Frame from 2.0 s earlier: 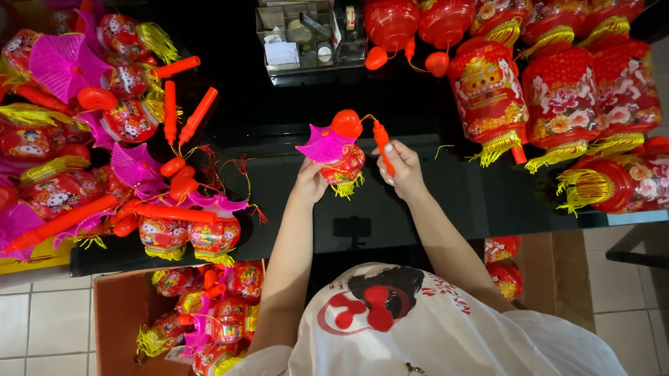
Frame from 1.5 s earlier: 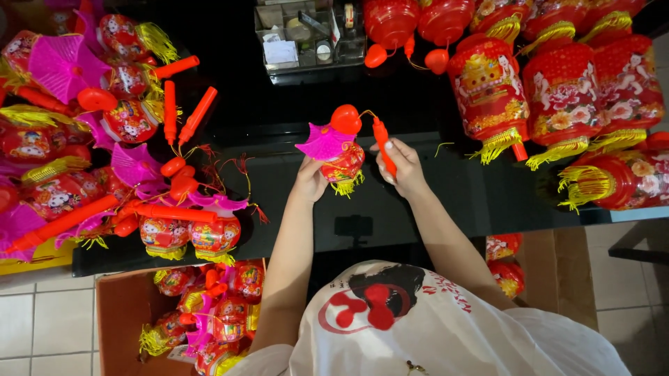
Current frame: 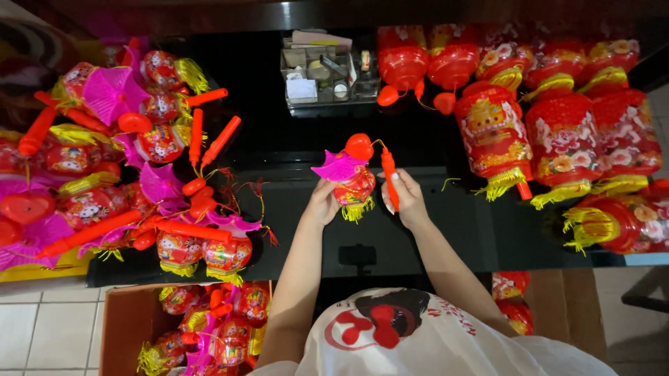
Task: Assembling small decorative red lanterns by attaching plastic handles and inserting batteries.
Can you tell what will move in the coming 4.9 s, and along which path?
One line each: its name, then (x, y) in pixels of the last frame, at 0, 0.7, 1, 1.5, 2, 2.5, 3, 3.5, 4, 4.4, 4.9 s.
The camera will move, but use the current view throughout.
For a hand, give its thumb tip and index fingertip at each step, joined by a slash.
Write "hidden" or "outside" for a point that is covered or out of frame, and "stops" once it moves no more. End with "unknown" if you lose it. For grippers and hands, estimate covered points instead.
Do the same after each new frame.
small red lantern with pink roof: (351, 183) (351, 182) (351, 182) (350, 184) (351, 181) (351, 182) (355, 178) (353, 182) (346, 196) (350, 209) (340, 209)
red plastic lantern handle tube: (390, 180) (389, 180) (388, 180) (387, 180) (390, 180) (394, 179) (407, 181) (405, 183) (395, 197) (393, 207) (390, 212)
left hand: (336, 179)/(345, 165) (338, 177)/(346, 162) (339, 178)/(347, 163) (339, 180)/(348, 165) (339, 181)/(346, 164) (349, 196)/(344, 164) (347, 183)/(349, 163) (350, 190)/(350, 166) (342, 226)/(341, 178) (333, 238)/(353, 208) (337, 234)/(340, 188)
right hand: (393, 174)/(379, 175) (392, 175)/(378, 177) (391, 175)/(377, 177) (390, 176)/(377, 177) (392, 176)/(380, 179) (399, 175)/(386, 181) (415, 167)/(394, 183) (412, 169)/(395, 191) (397, 215)/(389, 200) (400, 234)/(383, 224) (388, 221)/(379, 204)

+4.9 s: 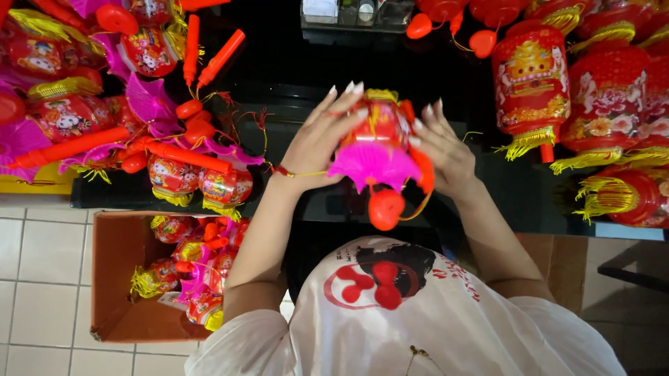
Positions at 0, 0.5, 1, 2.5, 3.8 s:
small red lantern with pink roof: (376, 134) (356, 121) (346, 125) (282, 141) (282, 141)
red plastic lantern handle tube: (418, 151) (398, 127) (387, 127) (391, 124) (376, 109)
left hand: (360, 168)/(369, 114) (346, 125)/(350, 111) (348, 130)/(336, 121) (380, 108)/(379, 94) (353, 92)/(357, 79)
right hand: (414, 161)/(407, 141) (409, 120)/(394, 113) (398, 115)/(379, 114) (396, 113)/(382, 121) (399, 119)/(390, 116)

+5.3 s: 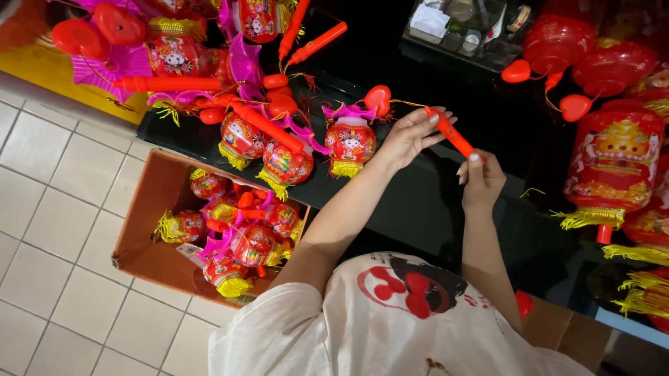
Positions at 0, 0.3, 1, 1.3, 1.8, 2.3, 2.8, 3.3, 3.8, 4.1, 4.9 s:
red plastic lantern handle tube: (453, 135) (454, 136) (455, 138) (451, 138) (434, 150) (422, 157) (440, 115) (463, 130) (441, 130) (455, 113) (448, 143)
blue and white battery: hidden hidden hidden hidden (425, 126) (417, 129) (415, 144) (416, 134) hidden hidden (455, 113)
blue and white battery: hidden hidden hidden hidden hidden hidden hidden (425, 135) hidden hidden (468, 111)
left hand: (438, 116)/(445, 107) (438, 116)/(445, 108) (439, 117)/(445, 109) (438, 118)/(445, 109) (415, 99)/(428, 100) (414, 101)/(428, 104) (435, 109)/(450, 117) (428, 104)/(440, 104) (420, 104)/(433, 99) (436, 112)/(441, 107) (431, 112)/(436, 108)
right hand: (476, 154)/(469, 151) (478, 154)/(473, 145) (468, 153)/(470, 146) (473, 156)/(468, 145) (432, 166)/(439, 162) (412, 158)/(418, 142) (455, 92)/(459, 91) (451, 115)/(465, 110) (430, 126)/(439, 110) (451, 114)/(465, 96) (438, 148)/(453, 146)

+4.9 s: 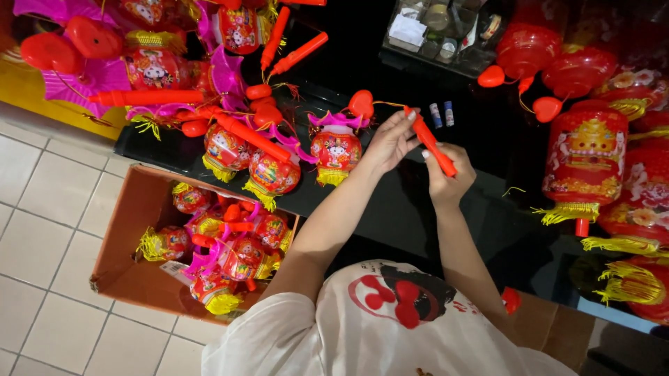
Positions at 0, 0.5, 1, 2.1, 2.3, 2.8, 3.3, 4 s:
small red lantern with pink roof: (336, 148) (336, 148) (336, 148) (336, 148) (336, 148) (336, 148) (336, 148) (348, 158)
red plastic lantern handle tube: (432, 145) (432, 142) (425, 135) (427, 144) (429, 149) (423, 151) (420, 165) (420, 162)
left hand: (414, 116)/(418, 112) (424, 120)/(426, 105) (422, 121)/(422, 108) (426, 138)/(424, 118) (426, 138)/(425, 119) (425, 168)/(413, 136) (402, 169)/(395, 168) (349, 170)/(332, 141)
right hand: (423, 150)/(436, 148) (436, 149)/(439, 147) (434, 150)/(425, 159) (429, 154)/(430, 151) (425, 158)/(438, 149) (433, 157)/(430, 147) (426, 163)/(418, 158) (432, 154)/(409, 154)

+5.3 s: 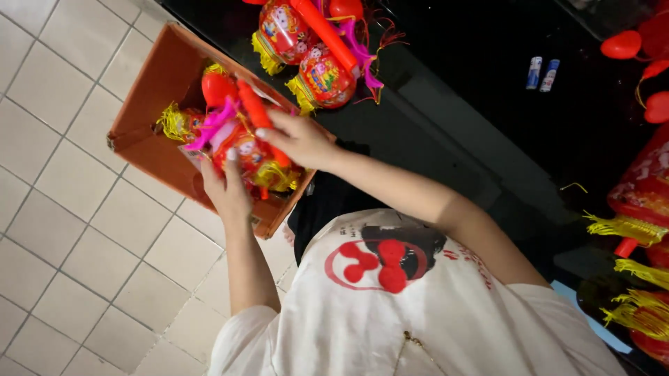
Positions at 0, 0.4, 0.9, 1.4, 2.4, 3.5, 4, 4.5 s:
small red lantern with pink roof: (238, 146) (225, 127) (250, 119) stops
red plastic lantern handle tube: (261, 121) (258, 107) hidden hidden hidden hidden hidden hidden
small red lantern with pink roof: (328, 75) (328, 75) (328, 75) (336, 80) (404, 74) (508, 52) (534, 60) (498, 98)
left hand: (229, 153)/(213, 144) (199, 129)/(191, 140) (354, 37)/(318, 54) (374, 109)/(316, 40) (402, 102)/(402, 64) (354, 28)/outside (374, 68)/(310, 16) (430, 51)/(443, 29)
right hand: (257, 135)/(251, 119) (252, 134)/(247, 109) (343, 172)/(328, 155) (402, 114)/(395, 97) (388, 116)/(433, 34) (462, 88)/outside (445, 103)/(554, 19) (452, 128)/(599, 72)

